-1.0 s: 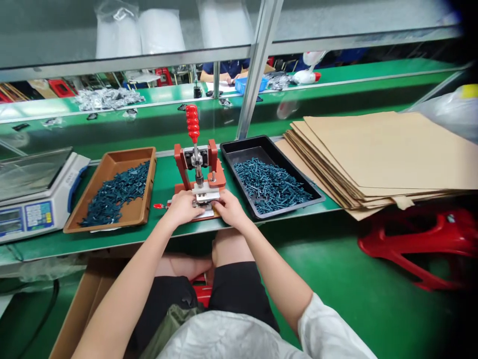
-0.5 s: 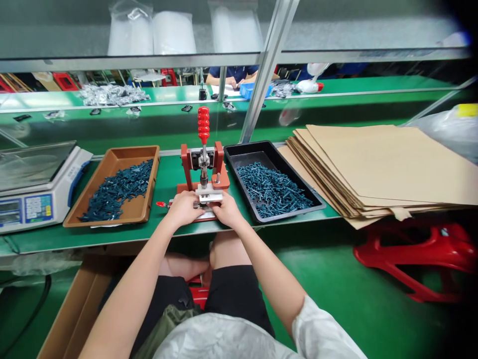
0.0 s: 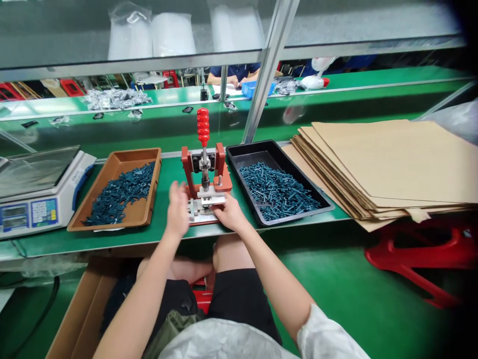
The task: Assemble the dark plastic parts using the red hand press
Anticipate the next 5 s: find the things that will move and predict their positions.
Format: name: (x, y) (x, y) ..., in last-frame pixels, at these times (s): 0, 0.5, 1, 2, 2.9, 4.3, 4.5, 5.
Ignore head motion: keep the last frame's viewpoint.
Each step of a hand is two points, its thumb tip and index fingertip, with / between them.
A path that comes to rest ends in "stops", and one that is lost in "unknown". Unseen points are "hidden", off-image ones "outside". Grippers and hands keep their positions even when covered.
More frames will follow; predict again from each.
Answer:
red ribbed press lever: (203, 128) (203, 128) (216, 186) (201, 127) stops
flat dark plastic part: hidden hidden hidden hidden hidden (140, 191) (154, 197) (191, 205)
dark plastic pin: hidden hidden hidden hidden hidden (263, 193) (263, 193) (253, 196)
left hand: (177, 194)/(172, 181) (183, 172)/(175, 157) (228, 191)/(228, 175) (162, 201)/(169, 197) (121, 286)/(120, 279) (137, 193)/(139, 190) (152, 200)/(153, 198) (191, 208)/(193, 206)

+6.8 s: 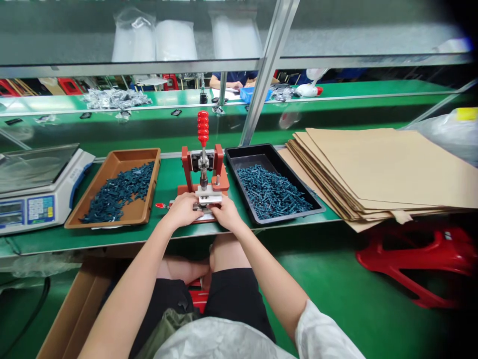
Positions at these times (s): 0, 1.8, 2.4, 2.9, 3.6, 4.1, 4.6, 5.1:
red ribbed press lever: (203, 129) (211, 173) (202, 128) stops
flat dark plastic part: hidden hidden hidden hidden hidden hidden (134, 185) (151, 197)
dark plastic pin: hidden hidden hidden hidden hidden hidden (263, 189) (241, 198)
left hand: (202, 212)/(203, 205) (226, 179)/(222, 163) (185, 176)/(177, 160) (166, 198)/(170, 195) (112, 273)/(110, 265) (143, 197)/(144, 195) (134, 188)/(134, 185) (151, 197)/(149, 195)
right hand: (208, 205)/(203, 201) (212, 204)/(205, 198) (214, 204)/(207, 199) (213, 202)/(208, 196) (259, 197)/(255, 195) (258, 200)/(256, 204) (265, 191)/(263, 189) (245, 199)/(239, 200)

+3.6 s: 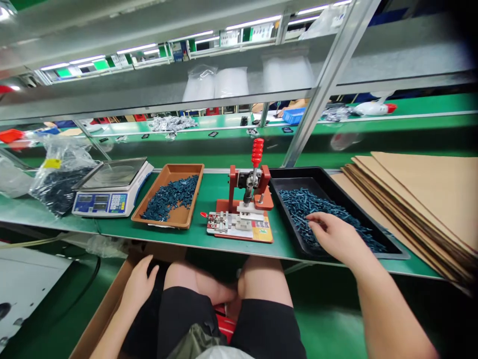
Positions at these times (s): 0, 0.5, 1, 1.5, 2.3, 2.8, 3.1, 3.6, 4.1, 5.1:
flat dark plastic part: hidden hidden (182, 192) (200, 204) (228, 213) (236, 215) (236, 217) (238, 220) (238, 221) (245, 224)
dark plastic pin: hidden hidden (313, 214) (288, 219) (261, 223) (263, 225) (262, 223) (248, 224) hidden hidden
left hand: (156, 264)/(154, 257) (187, 203)/(187, 202) (181, 195)/(182, 192) (201, 204)/(197, 202) (227, 214)/(228, 208) (236, 216)/(237, 219) (239, 219)/(239, 220) (241, 228)/(241, 221) (242, 227)/(241, 220) (237, 209)/(225, 192)
right hand: (307, 222)/(303, 219) (306, 226)/(303, 230) (316, 217)/(312, 215) (292, 222)/(285, 221) (264, 229)/(258, 226) (268, 226)/(262, 223) (266, 226)/(261, 224) (247, 221)/(242, 215) (247, 222)/(241, 217) (251, 220)/(246, 212)

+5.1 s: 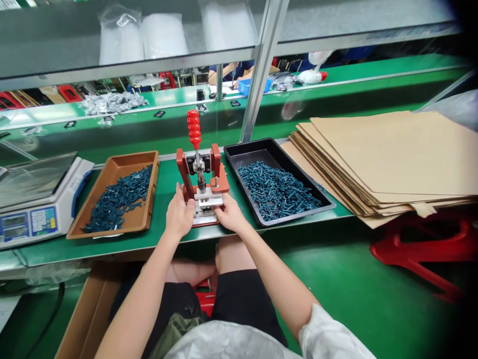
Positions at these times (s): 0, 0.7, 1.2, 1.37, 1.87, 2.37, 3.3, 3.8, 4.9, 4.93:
red ribbed press lever: (194, 130) (202, 174) (205, 165) (194, 124) (194, 132) stops
small red-handled toggle clamp: (158, 215) (158, 215) (158, 215) (165, 213) (177, 210) (160, 213) stops
flat dark plastic part: hidden hidden hidden hidden hidden hidden hidden (140, 204) (187, 207) (192, 206)
dark plastic pin: hidden hidden hidden hidden hidden hidden hidden (255, 196) (224, 212) (219, 214)
left hand: (195, 198)/(182, 182) (219, 171)/(212, 148) (210, 160)/(210, 140) (196, 118)/(205, 113) (187, 205)/(186, 201) (170, 215)/(159, 207) (114, 246)/(119, 239) (138, 208)/(139, 207) (187, 212)/(189, 207) (189, 212)/(192, 206)

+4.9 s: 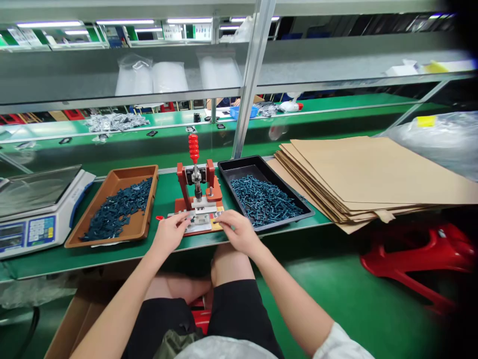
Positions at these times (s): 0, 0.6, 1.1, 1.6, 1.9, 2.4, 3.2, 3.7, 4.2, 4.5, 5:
small red-handled toggle clamp: (160, 218) (160, 218) (160, 218) (160, 218) (162, 214) hidden hidden (176, 216) (162, 217) stops
flat dark plastic part: (190, 214) (199, 215) (199, 219) (200, 219) hidden hidden hidden hidden hidden hidden hidden
left hand: (188, 219)/(190, 214) (199, 215)/(199, 216) (201, 224)/(202, 218) (199, 224)/(201, 220) (166, 208)/(162, 196) (177, 188)/(173, 178) (197, 150)/(197, 129) (179, 214)/(181, 210) (171, 223)/(166, 216) (176, 271)/(185, 268) (111, 267)/(114, 263)
right hand: (224, 219)/(216, 220) (222, 218)/(218, 216) (209, 216)/(206, 212) (207, 216)/(202, 210) (207, 216)/(202, 210) (208, 215)/(204, 211) (210, 214)/(205, 212) (207, 218)/(200, 208) (210, 216)/(204, 211) (187, 275)/(174, 270) (247, 205)/(243, 202)

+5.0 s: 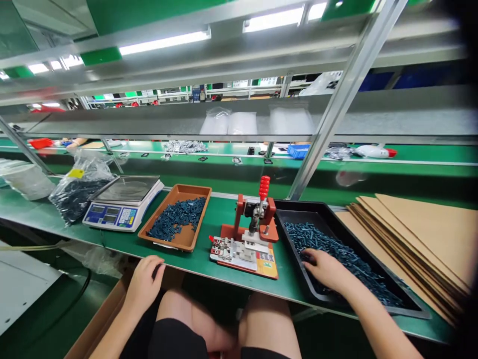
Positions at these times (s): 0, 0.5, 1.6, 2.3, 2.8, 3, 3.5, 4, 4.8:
flat dark plastic part: hidden hidden (180, 217) (243, 248) (245, 249) (246, 251) stops
dark plastic pin: hidden hidden (283, 264) (274, 265) (266, 257) (268, 257) (263, 256) (254, 257) (255, 257)
left hand: (164, 266)/(165, 263) (184, 228)/(182, 230) (185, 219)/(184, 216) (243, 247)/(246, 249) (246, 249)/(248, 248) (244, 248)/(246, 248) (250, 254)/(248, 248) (248, 259)/(246, 253) (248, 258)/(247, 252)
right hand: (306, 260)/(301, 253) (305, 257)/(307, 258) (289, 267)/(281, 266) (276, 269)/(272, 268) (269, 260)/(266, 258) (269, 258)/(267, 258) (265, 257)/(263, 258) (253, 254)/(249, 250) (253, 253)/(249, 249)

